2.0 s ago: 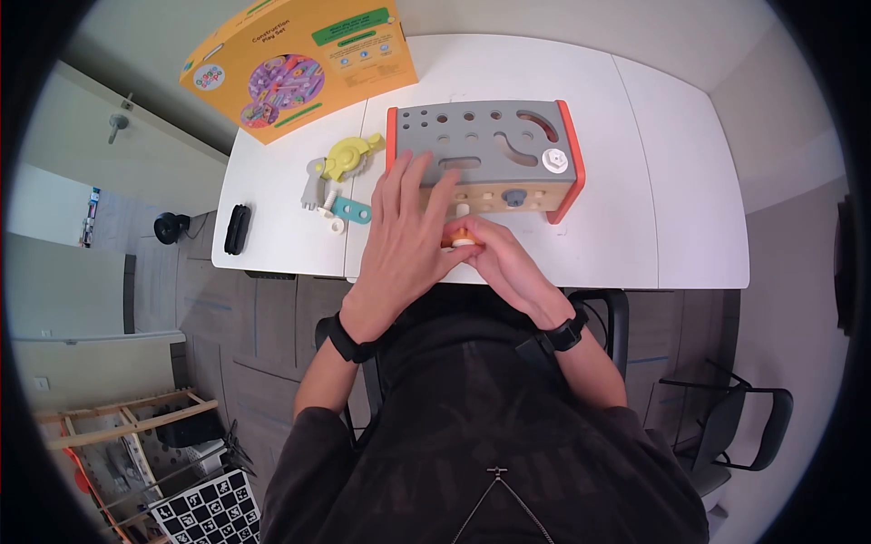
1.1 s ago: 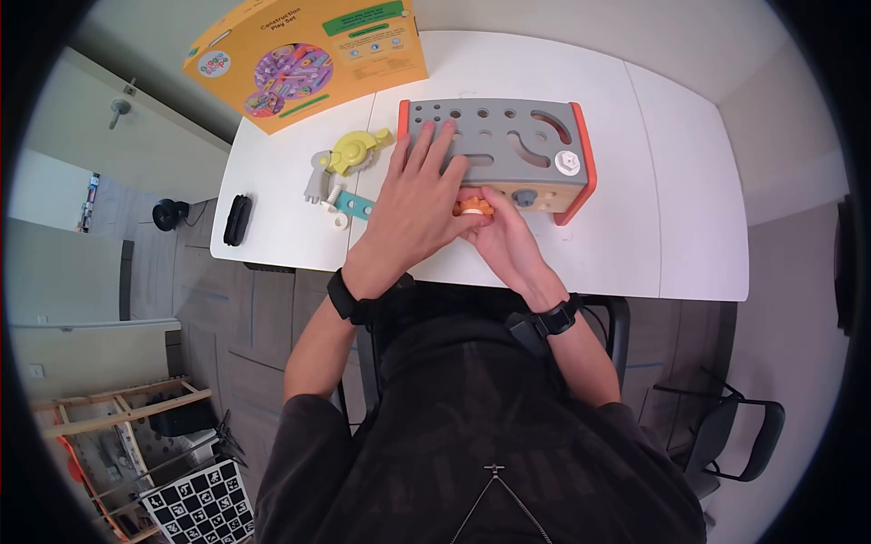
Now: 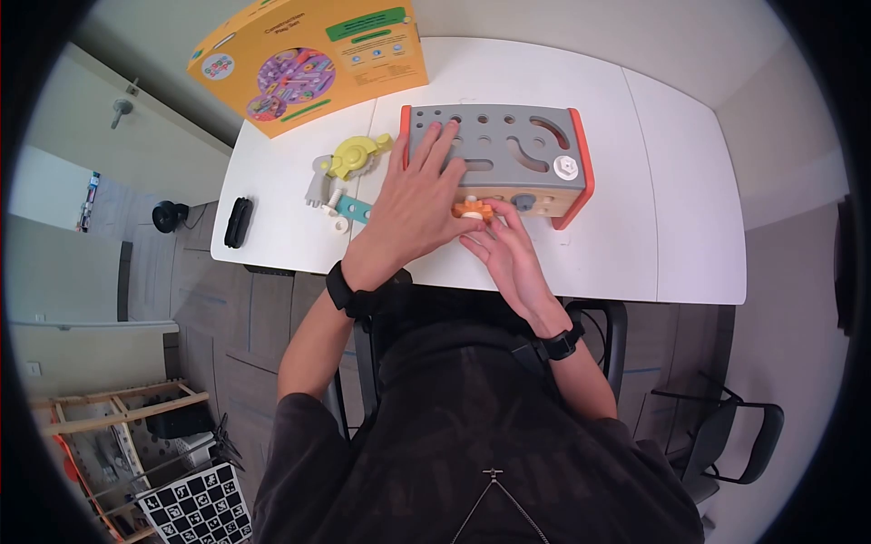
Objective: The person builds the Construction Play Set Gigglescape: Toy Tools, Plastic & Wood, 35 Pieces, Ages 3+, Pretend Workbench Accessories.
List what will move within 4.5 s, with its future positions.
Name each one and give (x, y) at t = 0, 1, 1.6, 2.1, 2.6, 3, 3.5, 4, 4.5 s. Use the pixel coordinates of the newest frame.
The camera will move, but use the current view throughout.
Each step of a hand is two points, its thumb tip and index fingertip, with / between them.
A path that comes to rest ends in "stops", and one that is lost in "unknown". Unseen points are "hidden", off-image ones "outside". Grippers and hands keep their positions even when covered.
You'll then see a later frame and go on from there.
wooden toy workbench with gray top and red ends: (497, 162) (509, 167) (509, 167) (509, 167) (512, 173) (504, 167) (501, 162) (509, 188) (506, 184)
orange gear with white bolt: (474, 211) (496, 216) (497, 216) (497, 216) (497, 216) (497, 216) (487, 147) (474, 135) (469, 135)
white toy bolt: (333, 203) (333, 203) (335, 199) (393, 168) (409, 153) (415, 156) (424, 179) (433, 200) (441, 221)
left hand: (478, 219)/(452, 174) (472, 212)/(464, 176) (335, 209)/(322, 214) (386, 182)/(373, 167) (406, 169)/(395, 141) (386, 122)/(423, 117) (391, 143)/(419, 137) (430, 210)/(434, 204) (346, 216)/(322, 209)
right hand: (494, 220)/(480, 201) (505, 240)/(508, 204) (579, 232)/(585, 209) (583, 228)/(598, 211) (578, 227)/(587, 208) (570, 228)/(571, 220) (613, 185)/(611, 169) (596, 179)/(605, 148) (592, 174)/(593, 151)

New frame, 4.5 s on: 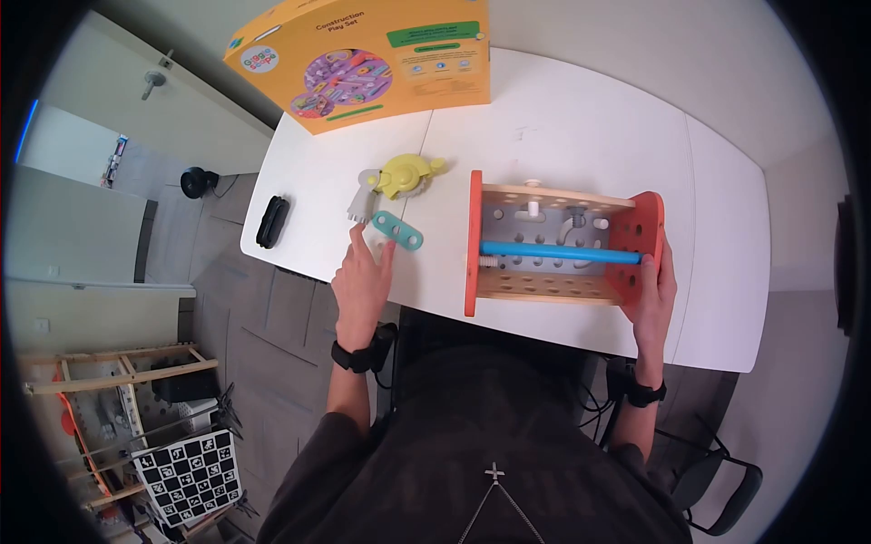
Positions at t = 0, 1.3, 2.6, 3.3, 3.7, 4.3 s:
white toy nut: hidden (539, 257) (509, 269) (497, 261) stops
left hand: (391, 243)/(365, 229) (534, 271)/(547, 242) (481, 230)/(455, 193) (494, 239)/(474, 207) (490, 238)/(472, 203) unknown
right hand: (647, 253)/(652, 223) (563, 272)/(553, 269) (520, 276)/(521, 272) (502, 268)/(507, 262) (498, 267)/(502, 251) (496, 245)/(498, 245)

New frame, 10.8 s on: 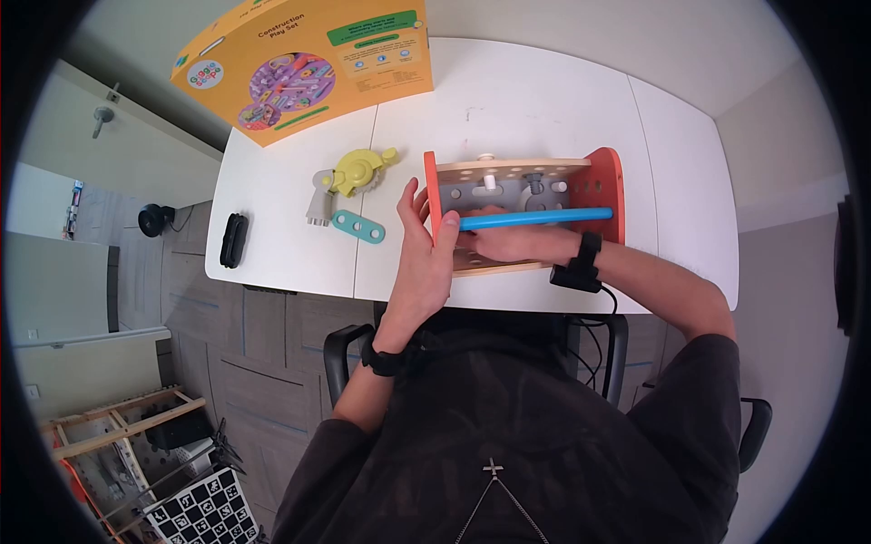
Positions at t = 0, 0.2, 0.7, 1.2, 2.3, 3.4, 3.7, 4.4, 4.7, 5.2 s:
wooden toy workbench with gray top and red ends: (523, 216) (522, 215) (523, 216) (522, 216) (526, 220) (527, 199) (524, 188) (522, 181) (527, 209) (518, 198)
orange gear with white bolt: (487, 158) (487, 158) (487, 158) (487, 158) (487, 158) (493, 148) (491, 140) (494, 138) (500, 201) (493, 246)
white toy bolt: hidden hidden hidden hidden hidden (461, 200) hidden hidden hidden (419, 164)
left hand: (450, 212)/(416, 183) (445, 211)/(413, 180) (447, 214)/(414, 184) (452, 215)/(416, 186) (454, 219)/(430, 189) (430, 224)/(422, 192) (411, 186)/(418, 169) (428, 176)/(419, 151) (433, 258)/(407, 203) (434, 265)/(430, 224)
right hand: (451, 241)/(443, 226) (448, 239)/(441, 231) (452, 241)/(447, 226) (447, 246)/(436, 233) (471, 268)/(473, 258) (625, 191)/(604, 202) (619, 188)/(596, 186) (616, 183)/(592, 169) (618, 247)/(609, 207) (596, 242)/(579, 228)

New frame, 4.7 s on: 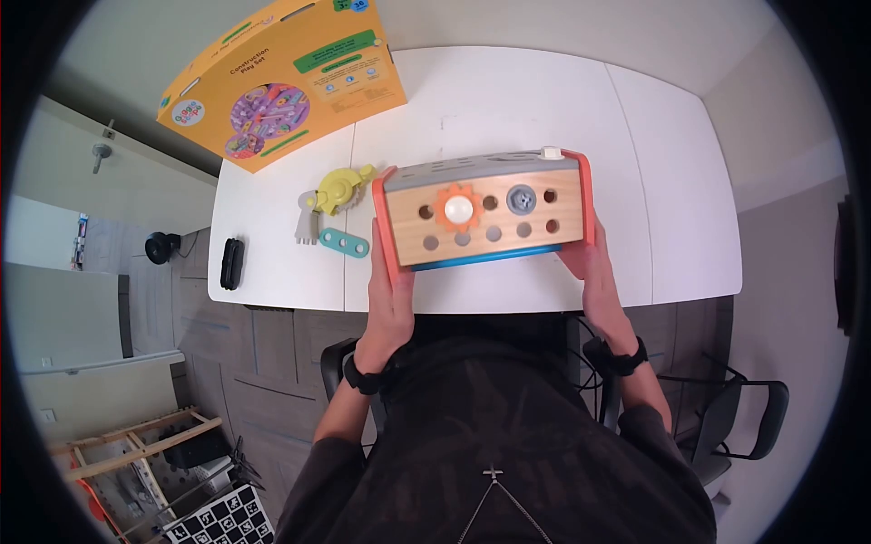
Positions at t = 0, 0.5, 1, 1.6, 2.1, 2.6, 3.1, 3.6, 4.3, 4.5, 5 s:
orange gear with white bolt: (459, 208) (467, 252) stops
yellow and gray toy circular saw: (335, 193) (335, 193) (338, 190) (343, 122) (403, 171) (404, 186) (399, 190) (399, 190) (399, 189) (401, 188) (405, 198)
teal three-hole strip: (344, 242) (344, 242) (344, 242) (344, 242) (344, 242) (344, 242) (346, 245) (351, 212) (408, 234) stops
left hand: (403, 269)/(377, 218) (415, 274)/(408, 235) (315, 225)/(296, 189) (393, 153)/(377, 112) (428, 178)/(395, 114) (427, 188)/(398, 119) (328, 263)/(333, 228) (345, 232)/(338, 208) (405, 237)/(401, 206) (404, 238)/(404, 199) (401, 246)/(384, 187)
right hand: (592, 241)/(582, 201) (576, 238)/(560, 225) (597, 223)/(586, 196) (580, 176)/(557, 136) (496, 172)/(465, 149) (467, 177)/(417, 131) (482, 213)/(459, 185) (506, 212)/(481, 198) (443, 258)/(424, 223) (441, 253)/(420, 222) (437, 282)/(424, 269)

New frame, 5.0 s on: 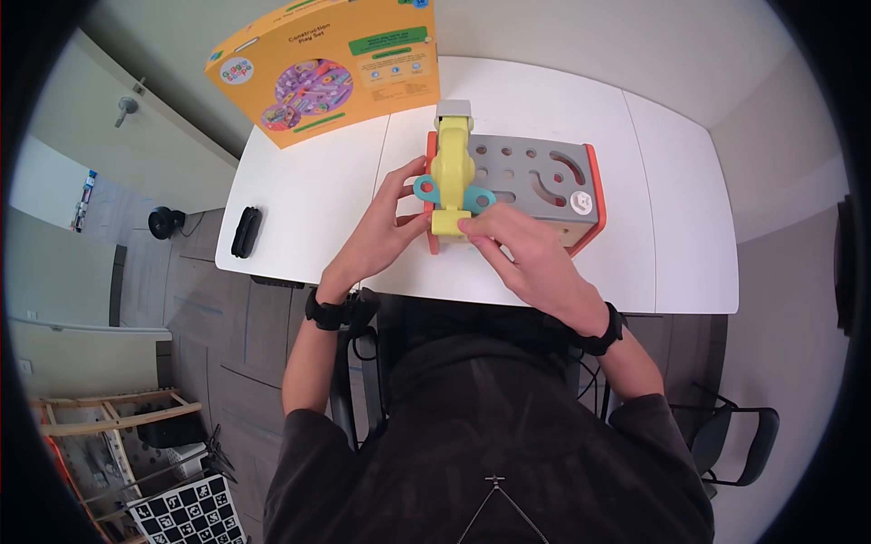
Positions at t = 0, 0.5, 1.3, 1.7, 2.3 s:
yellow and gray toy circular saw: (452, 166) (452, 155) (451, 168) (452, 146) (453, 146)
left hand: (435, 218)/(425, 162) (434, 216)/(424, 166) (436, 218)/(429, 173) (440, 215)/(431, 183) (254, 245)/(236, 237)
right hand: (475, 243)/(464, 229) (478, 228)/(466, 190) (471, 246)/(458, 226) (475, 202)/(462, 169) (593, 214)/(575, 191)

